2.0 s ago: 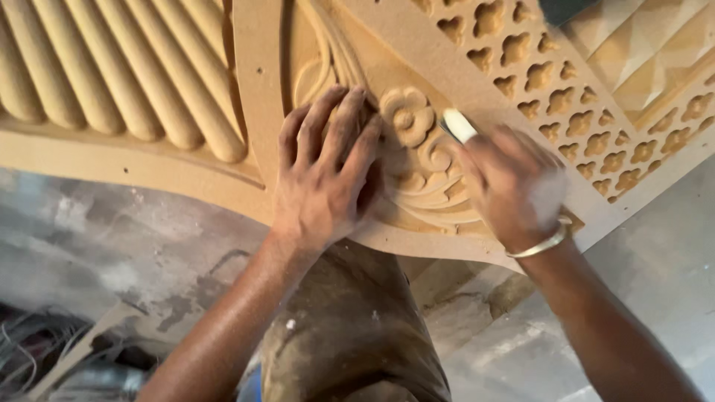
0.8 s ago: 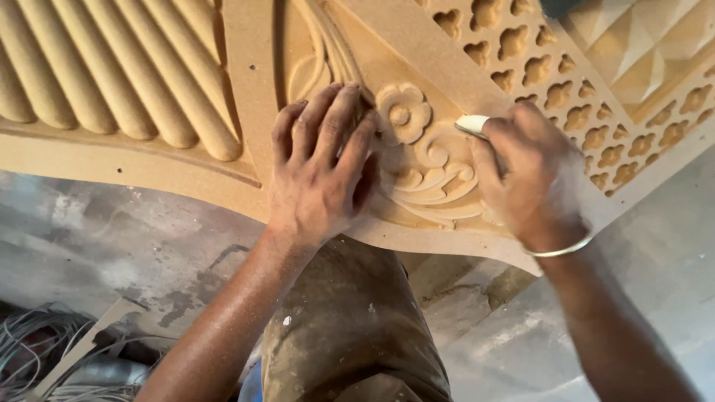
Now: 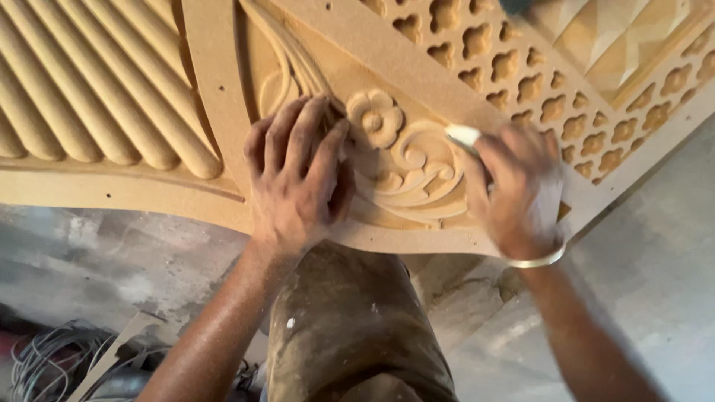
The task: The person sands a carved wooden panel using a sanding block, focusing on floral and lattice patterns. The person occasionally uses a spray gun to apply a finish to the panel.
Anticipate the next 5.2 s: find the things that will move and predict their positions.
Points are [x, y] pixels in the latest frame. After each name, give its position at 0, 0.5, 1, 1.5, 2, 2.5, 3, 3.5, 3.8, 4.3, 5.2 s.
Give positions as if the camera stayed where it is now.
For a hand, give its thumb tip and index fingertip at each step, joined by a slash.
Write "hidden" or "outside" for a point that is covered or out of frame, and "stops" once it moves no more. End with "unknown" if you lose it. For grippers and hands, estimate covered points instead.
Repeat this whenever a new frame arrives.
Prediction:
small folded dark sandpaper: [465, 146] [463, 142] [514, 184] [504, 155] [451, 118] [478, 136] [480, 179] [506, 187] [450, 216] [433, 201] [401, 246]
left hand: [340, 160]/[338, 116] [398, 170]/[405, 107] [452, 228]/[488, 174] [398, 182]/[425, 128] [401, 173]/[422, 122] [396, 172]/[418, 118] [389, 171]/[415, 115] [381, 174]/[414, 122] [388, 166]/[415, 118] [385, 166]/[415, 119] [414, 183]/[430, 131]
right hand: [450, 144]/[461, 135] [462, 160]/[477, 160] [513, 194]/[518, 176] [481, 151]/[521, 144] [467, 144]/[471, 136] [483, 138]/[496, 125] [475, 161]/[487, 154] [491, 185]/[501, 176] [444, 213]/[449, 197] [437, 190]/[446, 198] [415, 243]/[419, 227]

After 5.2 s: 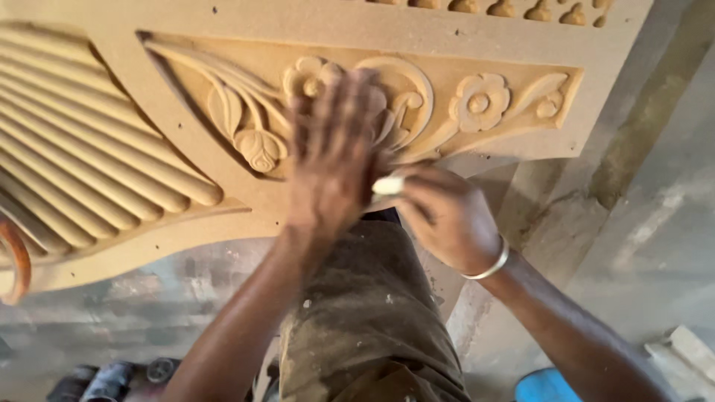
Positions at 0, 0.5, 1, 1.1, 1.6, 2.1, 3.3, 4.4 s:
small folded dark sandpaper: [391, 197] [540, 106] [481, 155] [434, 163] [508, 155] [445, 167] [431, 155] hidden
left hand: [384, 137]/[372, 84] [474, 188]/[459, 116] [398, 209]/[397, 172] [374, 196]/[375, 157] [376, 155]/[374, 114] [377, 148]/[373, 110] [374, 145]/[378, 101] [374, 147]/[378, 105]
right hand: [403, 189]/[398, 174] [537, 118]/[542, 105] [478, 135]/[478, 127] [460, 146]/[452, 144] [482, 141]/[480, 127] [457, 156]/[451, 148] [446, 129]/[448, 130] [528, 86]/[526, 105]

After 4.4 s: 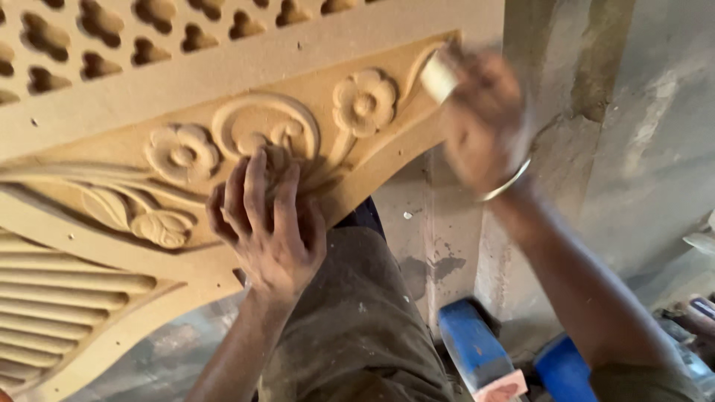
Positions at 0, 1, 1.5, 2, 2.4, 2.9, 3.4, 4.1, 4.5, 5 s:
small folded dark sandpaper: hidden hidden [421, 167] [426, 93] [417, 97] [456, 29] [434, 74] [480, 21] [443, 62] [483, 16]
left hand: [302, 203]/[289, 165] [310, 196]/[292, 163] [410, 182]/[402, 163] [436, 100]/[418, 78] [424, 93]/[409, 83] [433, 33]/[439, 33] [432, 54]/[431, 45] [456, 24]/[453, 21] [444, 42]/[446, 29] [448, 30]/[455, 20]
right hand: [441, 98]/[446, 117] [425, 126]/[434, 143] [439, 180]/[448, 148] [529, 27]/[536, 7] [525, 19]/[525, 4] [528, 16]/[527, 2] [528, 9]/outside [529, 13]/outside [528, 12]/outside [527, 10]/outside

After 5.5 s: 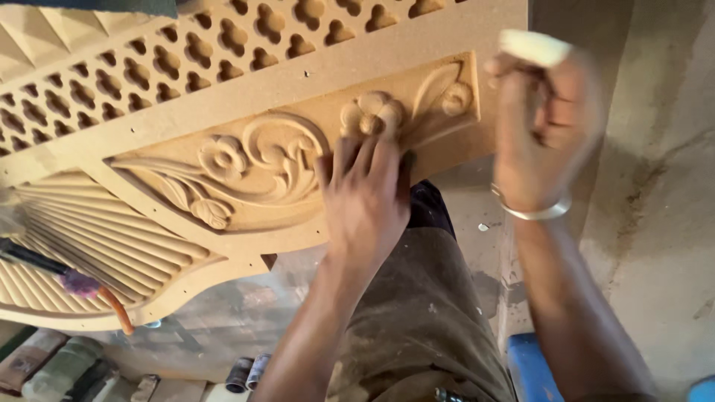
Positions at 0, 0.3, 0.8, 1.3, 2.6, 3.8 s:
small folded dark sandpaper: [449, 156] [444, 204] hidden hidden hidden [242, 342]
metal spray gun with orange hose: [9, 246] [9, 246] [9, 246] [9, 246] [9, 246] outside
left hand: [391, 177]/[389, 144] [446, 210]/[437, 193] [457, 195]/[451, 177] [454, 190]/[435, 151] [398, 213]/[388, 155] [85, 327]/[25, 317]
right hand: [516, 64]/[521, 34] [458, 251]/[462, 209] [379, 209]/[389, 206] [404, 194]/[423, 178] [489, 134]/[508, 112] [231, 357]/[230, 312]

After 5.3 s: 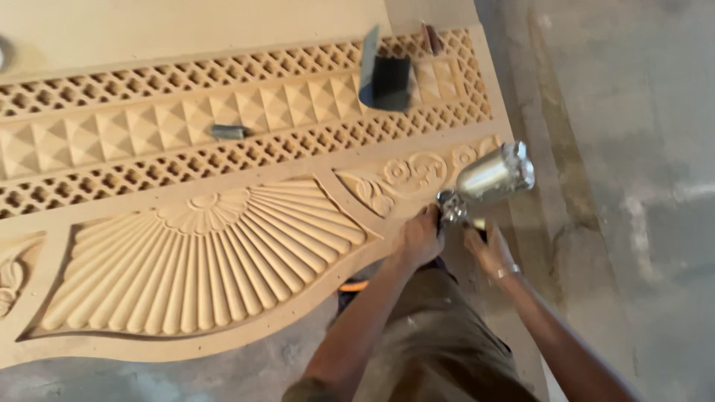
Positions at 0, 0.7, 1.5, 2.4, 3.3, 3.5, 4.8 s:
small folded dark sandpaper: [478, 231] [489, 255] [493, 192] [458, 165] hidden hidden [426, 173]
metal spray gun with orange hose: [474, 190] [516, 164] [295, 219] hidden hidden hidden hidden
left hand: [442, 221]/[437, 207] [469, 200]/[469, 175] [300, 257]/[281, 246] [408, 189]/[392, 169] [366, 196]/[358, 180] [364, 202]/[353, 188] [379, 190]/[365, 182]
right hand: [465, 224]/[471, 223] [481, 254]/[484, 256] [481, 198]/[487, 187] [464, 173]/[464, 165] [419, 184]/[422, 183] [425, 185]/[426, 180] [433, 170]/[435, 166]

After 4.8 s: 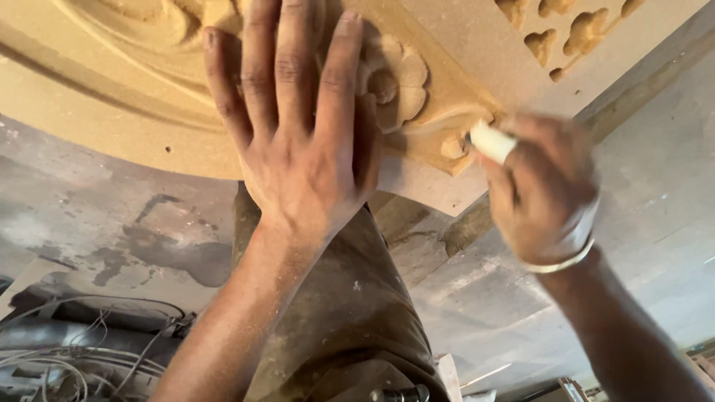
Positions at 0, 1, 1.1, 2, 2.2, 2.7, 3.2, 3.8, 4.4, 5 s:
small folded dark sandpaper: [470, 140] [476, 133] [476, 133] [517, 179] [510, 202] [487, 182] [509, 179] [532, 172] [496, 187] [499, 165]
left hand: [356, 82]/[345, 11] [357, 79]/[354, 15] [353, 83]/[353, 16] [406, 102]/[434, 38] [453, 141]/[493, 79] [467, 136]/[517, 74] [468, 131]/[511, 68] [475, 128]/[506, 67] [493, 112]/[530, 57] [384, 87]/[412, 7]
right hand: [489, 152]/[503, 150] [469, 166]/[488, 173] [473, 143]/[493, 152] [494, 194]/[506, 179] [498, 203]/[502, 198] [483, 199]/[494, 187] [505, 189]/[514, 175] [521, 171]/[535, 173] [485, 182]/[489, 184] [501, 178]/[518, 176]

